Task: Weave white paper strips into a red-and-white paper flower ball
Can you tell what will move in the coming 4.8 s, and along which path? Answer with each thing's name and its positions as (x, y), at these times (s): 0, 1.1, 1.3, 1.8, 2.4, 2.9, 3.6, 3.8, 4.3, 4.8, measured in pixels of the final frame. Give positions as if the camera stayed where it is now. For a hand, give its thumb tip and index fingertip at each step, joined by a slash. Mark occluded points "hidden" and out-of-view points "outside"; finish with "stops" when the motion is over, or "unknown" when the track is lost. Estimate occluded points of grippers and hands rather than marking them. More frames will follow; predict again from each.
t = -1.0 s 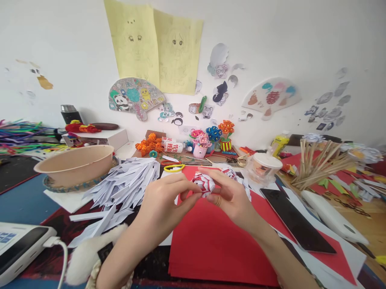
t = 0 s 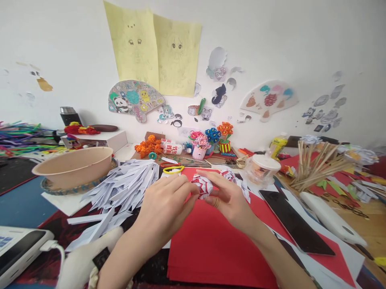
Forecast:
red-and-white woven paper flower ball: (202, 185) (207, 180) (206, 181) (207, 182) (207, 183) (209, 181) (211, 178) (211, 178) (208, 184) (207, 185)
left hand: (195, 191)/(195, 197) (194, 190)/(204, 189) (196, 191)/(205, 190) (196, 189)/(200, 191) (194, 188)/(197, 194) (195, 189)/(198, 190) (197, 192)/(205, 188) (198, 193)/(208, 189) (195, 187)/(198, 188) (192, 186)/(195, 191)
right hand: (202, 196)/(196, 171) (210, 191)/(205, 167) (209, 192)/(203, 168) (205, 195)/(205, 170) (202, 196)/(205, 174) (205, 193)/(208, 171) (209, 191)/(211, 168) (209, 190)/(210, 168) (207, 195)/(206, 172) (205, 198)/(205, 174)

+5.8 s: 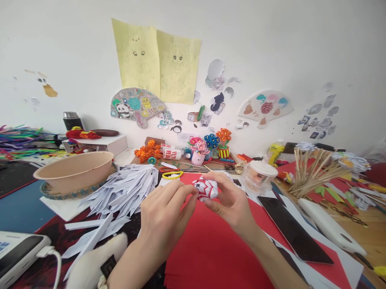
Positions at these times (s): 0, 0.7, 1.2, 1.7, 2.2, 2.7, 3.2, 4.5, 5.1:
red-and-white woven paper flower ball: (206, 189) (209, 187) (209, 187) (207, 188) (205, 190) (203, 193) (203, 202) (202, 203) (200, 203)
left hand: (192, 190)/(195, 196) (199, 199)/(203, 201) (196, 199)/(202, 200) (192, 192)/(198, 193) (192, 192)/(195, 197) (193, 192)/(196, 201) (196, 199)/(194, 203) (198, 203)/(195, 209) (195, 200)/(191, 202)
right hand: (204, 201)/(204, 179) (205, 198)/(207, 175) (207, 197)/(207, 176) (208, 197)/(205, 175) (204, 201)/(202, 177) (208, 198)/(198, 174) (210, 202)/(195, 181) stops

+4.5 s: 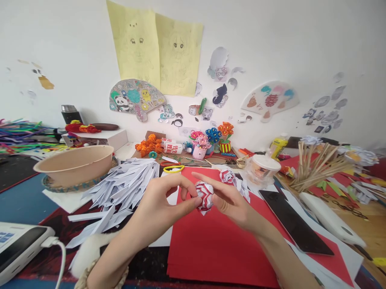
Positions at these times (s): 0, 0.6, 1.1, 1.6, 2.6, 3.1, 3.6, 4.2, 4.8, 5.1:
left hand: (201, 196)/(197, 202) (197, 193)/(193, 195) (192, 191)/(195, 197) (195, 190)/(200, 195) (194, 189)/(196, 196) (193, 191)/(198, 194) (193, 189)/(195, 194) (194, 189)/(198, 195) (194, 195)/(199, 200) (191, 188)/(194, 196)
right hand: (208, 198)/(194, 176) (208, 199)/(194, 175) (210, 196)/(196, 171) (209, 195)/(196, 170) (210, 194)/(196, 169) (213, 192)/(200, 168) (211, 192)/(200, 168) (213, 193)/(201, 167) (212, 193)/(199, 168) (211, 193)/(197, 170)

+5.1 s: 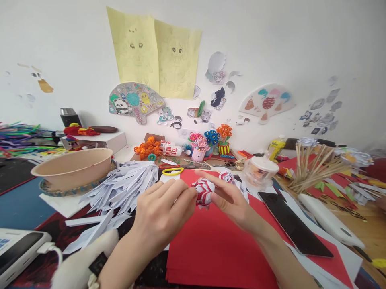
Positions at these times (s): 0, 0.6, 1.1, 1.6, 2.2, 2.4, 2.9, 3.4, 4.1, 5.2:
left hand: (190, 191)/(193, 199) (192, 197)/(200, 197) (194, 195)/(202, 194) (192, 194)/(200, 198) (194, 196)/(201, 197) (194, 197)/(199, 198) (195, 198)/(197, 202) (192, 195)/(196, 199) (191, 195)/(196, 198) (194, 195)/(198, 202)
right hand: (210, 195)/(196, 172) (213, 190)/(200, 167) (213, 191)/(200, 167) (212, 193)/(199, 166) (213, 197)/(199, 172) (210, 199)/(197, 174) (210, 201)/(197, 175) (212, 200)/(197, 175) (210, 201)/(196, 177) (211, 204)/(195, 180)

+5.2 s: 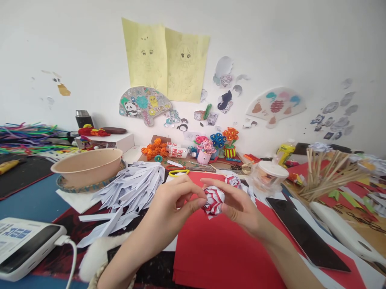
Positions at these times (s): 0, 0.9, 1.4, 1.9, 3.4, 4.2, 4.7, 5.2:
left hand: (203, 196)/(206, 203) (198, 194)/(202, 198) (197, 192)/(198, 203) (200, 192)/(205, 198) (201, 194)/(204, 202) (202, 194)/(207, 196) (198, 193)/(204, 199) (192, 193)/(199, 198)
right hand: (220, 206)/(204, 182) (216, 201)/(203, 178) (206, 205)/(203, 183) (218, 204)/(206, 181) (219, 205)/(205, 181) (217, 209)/(210, 177) (214, 212)/(208, 179) (207, 209)/(206, 186)

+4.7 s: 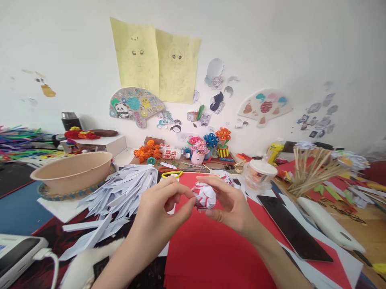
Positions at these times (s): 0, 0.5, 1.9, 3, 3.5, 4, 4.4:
red-and-white woven paper flower ball: (204, 197) (203, 200) (206, 203) (206, 205) (207, 204) (206, 205) (203, 198)
left hand: (189, 196)/(195, 201) (183, 196)/(191, 201) (192, 199)/(197, 209) (196, 205)/(197, 214) (197, 202)/(198, 212) (196, 203)/(195, 215) (190, 193)/(192, 199)
right hand: (205, 214)/(199, 180) (199, 211)/(197, 188) (210, 221)/(198, 184) (204, 220)/(194, 186) (207, 220)/(197, 185) (206, 221)/(195, 186) (199, 216)/(196, 184)

